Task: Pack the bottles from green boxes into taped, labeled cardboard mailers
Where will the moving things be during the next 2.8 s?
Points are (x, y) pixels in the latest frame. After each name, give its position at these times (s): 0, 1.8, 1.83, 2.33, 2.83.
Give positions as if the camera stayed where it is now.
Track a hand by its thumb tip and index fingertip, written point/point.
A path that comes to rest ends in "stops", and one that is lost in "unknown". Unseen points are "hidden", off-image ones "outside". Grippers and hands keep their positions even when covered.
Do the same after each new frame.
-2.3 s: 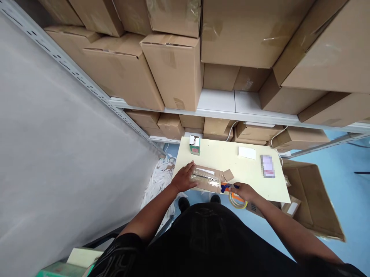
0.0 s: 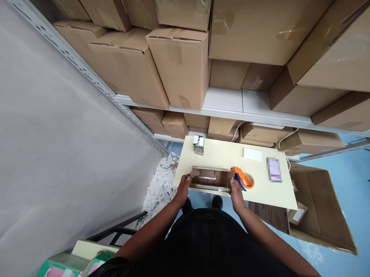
small brown cardboard mailer box: (210, 180) (218, 196) (218, 197) (200, 221) (167, 274)
left hand: (188, 178)/(191, 175) (190, 197)/(192, 197) (190, 199)/(192, 199) (178, 249)/(177, 233) outside
right hand: (231, 181)/(227, 180) (236, 190)/(233, 185) (236, 190)/(233, 185) (219, 210)/(218, 206) (192, 249)/(195, 238)

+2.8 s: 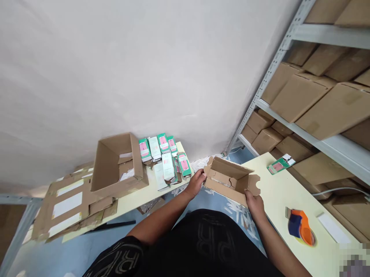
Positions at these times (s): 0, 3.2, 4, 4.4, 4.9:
small brown cardboard mailer box: (228, 181) (149, 194) (152, 190) (192, 190) (255, 193)
crumpled white paper wad: hidden (123, 175) (126, 190) (182, 189) (241, 188)
left hand: (206, 173)/(209, 171) (123, 165)/(126, 163) (122, 190)/(130, 180) (169, 179)/(168, 168) (236, 179)/(234, 173)
right hand: (246, 189)/(244, 191) (165, 193)/(170, 195) (167, 193)/(172, 195) (213, 198)/(213, 197) (273, 209)/(268, 204)

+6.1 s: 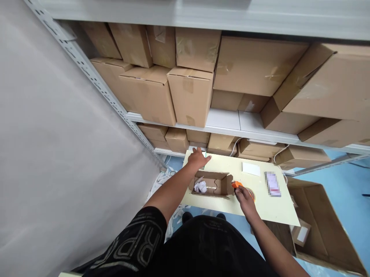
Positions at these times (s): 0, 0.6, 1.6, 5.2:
green and pink bottle box: (204, 156) (204, 149) (214, 183) hidden
left hand: (210, 157)/(200, 151) (198, 147)/(196, 138) (197, 185)/(201, 176) unknown
right hand: (237, 190)/(236, 186) (242, 185)/(240, 182) (227, 191)/(227, 192) unknown

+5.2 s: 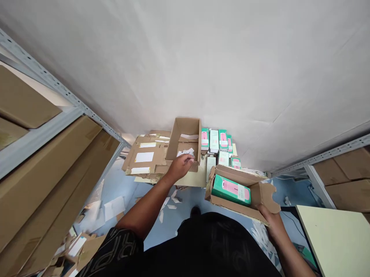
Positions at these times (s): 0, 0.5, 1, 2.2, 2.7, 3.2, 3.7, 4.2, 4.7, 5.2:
small brown cardboard mailer box: hidden (222, 194) (228, 195) hidden outside outside outside outside outside outside
green and pink bottle box: hidden (217, 186) (223, 187) hidden outside outside outside hidden hidden hidden
crumpled white paper wad: (186, 154) (188, 152) (189, 152) hidden outside outside outside hidden hidden hidden

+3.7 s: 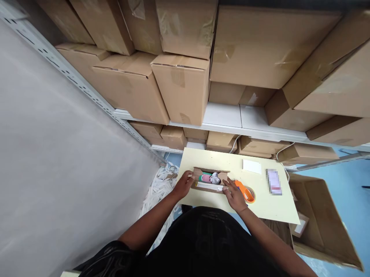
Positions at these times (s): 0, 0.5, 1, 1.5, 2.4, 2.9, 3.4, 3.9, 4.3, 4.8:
orange and blue tape dispenser: (245, 192) (245, 192) (239, 190) (239, 189) (216, 180) (217, 180) (211, 180) (213, 179) (231, 184) (226, 182)
left hand: (194, 176)/(194, 171) (197, 178)/(197, 175) (200, 177)/(198, 176) (202, 180)/(205, 180) (203, 173)/(205, 176) (185, 174)/(188, 175) (189, 178)/(188, 172) (202, 190)/(197, 172) (206, 190)/(202, 172) unknown
right hand: (224, 189)/(223, 180) (224, 184)/(225, 176) (240, 189)/(239, 187) (238, 191)/(238, 190) (218, 184)/(219, 185) (214, 178)/(220, 182) (208, 177)/(215, 179) (211, 176)/(218, 177) (232, 178)/(240, 185) (231, 193)/(232, 176)

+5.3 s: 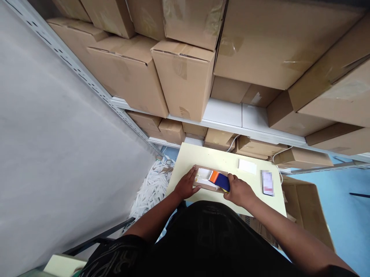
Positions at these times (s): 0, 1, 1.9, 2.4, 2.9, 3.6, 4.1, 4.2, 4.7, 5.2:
orange and blue tape dispenser: (220, 181) (221, 182) (224, 182) (253, 189) (248, 187) (243, 185) (243, 185) (243, 185) (240, 183) (245, 193)
left hand: (200, 187)/(198, 169) (200, 187)/(197, 169) (200, 187)/(198, 169) (201, 187)/(198, 169) (200, 186)/(197, 168) (200, 184)/(197, 172) (198, 167)/(195, 172) (197, 167)/(195, 171) (206, 178)/(208, 178) (246, 181)/(242, 183)
right hand: (227, 192)/(228, 178) (236, 192)/(227, 175) (225, 183)/(231, 187) (249, 186)/(256, 190) unknown

